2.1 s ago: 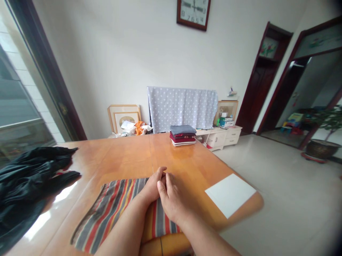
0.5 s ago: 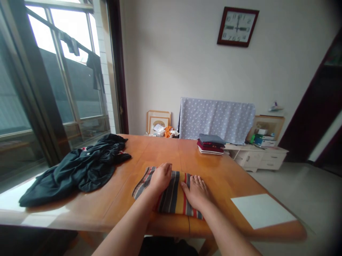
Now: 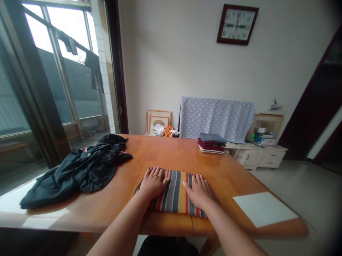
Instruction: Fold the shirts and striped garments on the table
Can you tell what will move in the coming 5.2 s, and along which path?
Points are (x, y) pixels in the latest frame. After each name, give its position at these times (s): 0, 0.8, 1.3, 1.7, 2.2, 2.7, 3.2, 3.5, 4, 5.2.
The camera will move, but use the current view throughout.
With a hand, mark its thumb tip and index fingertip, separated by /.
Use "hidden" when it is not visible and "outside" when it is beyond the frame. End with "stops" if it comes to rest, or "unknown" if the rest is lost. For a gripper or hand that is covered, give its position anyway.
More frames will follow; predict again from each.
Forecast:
left hand: (169, 180)/(165, 172) (170, 177)/(168, 169) (183, 183)/(182, 175) (178, 180)/(177, 172) (169, 186)/(165, 176) (170, 185)/(165, 175) (153, 181)/(151, 176) (172, 197)/(173, 193) (209, 221)/(209, 215) (207, 203)/(208, 201)
right hand: (185, 183)/(194, 176) (185, 183)/(194, 175) (185, 183)/(194, 175) (185, 183)/(194, 175) (185, 183)/(194, 175) (209, 175)/(206, 175) (214, 181)/(212, 181) (208, 178)/(210, 180) (212, 184)/(215, 188) (202, 177)/(203, 179)

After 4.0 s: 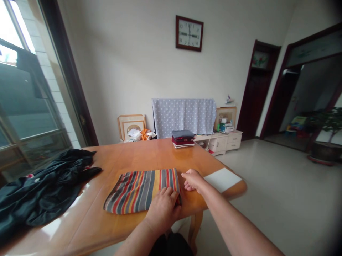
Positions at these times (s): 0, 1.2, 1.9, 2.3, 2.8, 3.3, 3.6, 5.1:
multicolored striped shorts: (145, 190) (144, 190) (145, 189) (139, 191) (124, 199) (119, 201) (117, 198) (149, 182)
left hand: (178, 207)/(178, 201) (173, 191)/(175, 190) (165, 206)/(161, 193) (144, 210)/(143, 211) (127, 223)/(130, 221) (124, 226)/(128, 224) (117, 218)/(118, 226) (133, 163)/(134, 169)
right hand: (181, 175)/(184, 177) (173, 171)/(174, 173) (172, 173)/(173, 174) (160, 169)/(161, 168) (132, 176)/(130, 176) (118, 184)/(118, 185) (139, 169)/(140, 169) (159, 158)/(160, 159)

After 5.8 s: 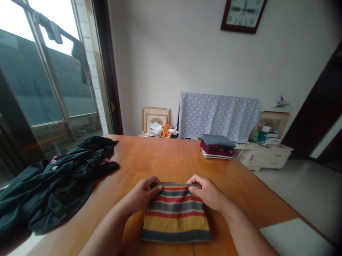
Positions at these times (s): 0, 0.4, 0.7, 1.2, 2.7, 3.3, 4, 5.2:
multicolored striped shorts: (175, 210) (175, 207) (177, 208) (180, 209) (176, 212) (176, 212) (176, 212) (167, 209)
left hand: (164, 186)/(160, 191) (163, 180)/(162, 186) (168, 183)/(171, 178) (180, 204)/(180, 186) (182, 210)/(178, 187) (182, 210)/(179, 188) (180, 210)/(177, 187) (158, 182)/(155, 182)
right hand: (190, 188)/(189, 188) (188, 184)/(188, 185) (189, 183)/(188, 185) (189, 182)/(189, 186) (175, 195)/(180, 182) (178, 194)/(185, 181) (174, 199)/(181, 185) unknown

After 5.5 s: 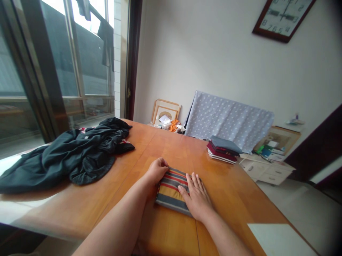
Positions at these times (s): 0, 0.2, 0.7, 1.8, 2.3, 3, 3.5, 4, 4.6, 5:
multicolored striped shorts: (176, 191) (176, 191) (176, 191) (179, 191) (183, 192) (183, 192) (183, 192) (179, 188) stops
left hand: (169, 169)/(167, 166) (167, 166)/(166, 166) (172, 167)/(171, 164) (166, 168)/(164, 166) (187, 184)/(190, 179) (188, 187)/(186, 175) (190, 187)/(186, 174) (186, 180)/(185, 171) (183, 182)/(181, 177) (186, 175)/(183, 167)

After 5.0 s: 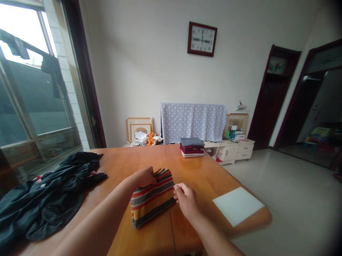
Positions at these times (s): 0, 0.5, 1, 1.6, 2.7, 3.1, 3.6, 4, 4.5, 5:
multicolored striped shorts: (153, 198) (163, 199) (162, 213) (164, 221) (167, 208) stops
left hand: (155, 183)/(153, 178) (166, 171)/(167, 177) unknown
right hand: (176, 186)/(173, 189) (163, 184)/(159, 176) (176, 195)/(164, 189) (176, 183)/(171, 191) (170, 196)/(169, 186) (170, 198)/(171, 185) (170, 198)/(171, 185) (185, 186)/(182, 182) (202, 208)/(199, 212) (201, 212)/(198, 215)

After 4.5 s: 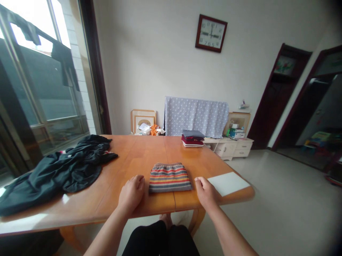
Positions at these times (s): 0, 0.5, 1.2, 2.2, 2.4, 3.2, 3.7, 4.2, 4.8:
multicolored striped shorts: (170, 178) (170, 178) (168, 178) (159, 182) (154, 185) (161, 180) (178, 171) (178, 172) (162, 178)
left hand: (144, 181)/(144, 180) (146, 184)/(145, 189) (149, 179)/(152, 178) unknown
right hand: (198, 180)/(195, 183) (197, 183)/(195, 186) (181, 185)/(181, 189) (148, 200)/(140, 197) (154, 189)/(148, 189) (187, 177)/(187, 179) (187, 184)/(188, 192) (194, 176)/(195, 179) (173, 164)/(172, 169)

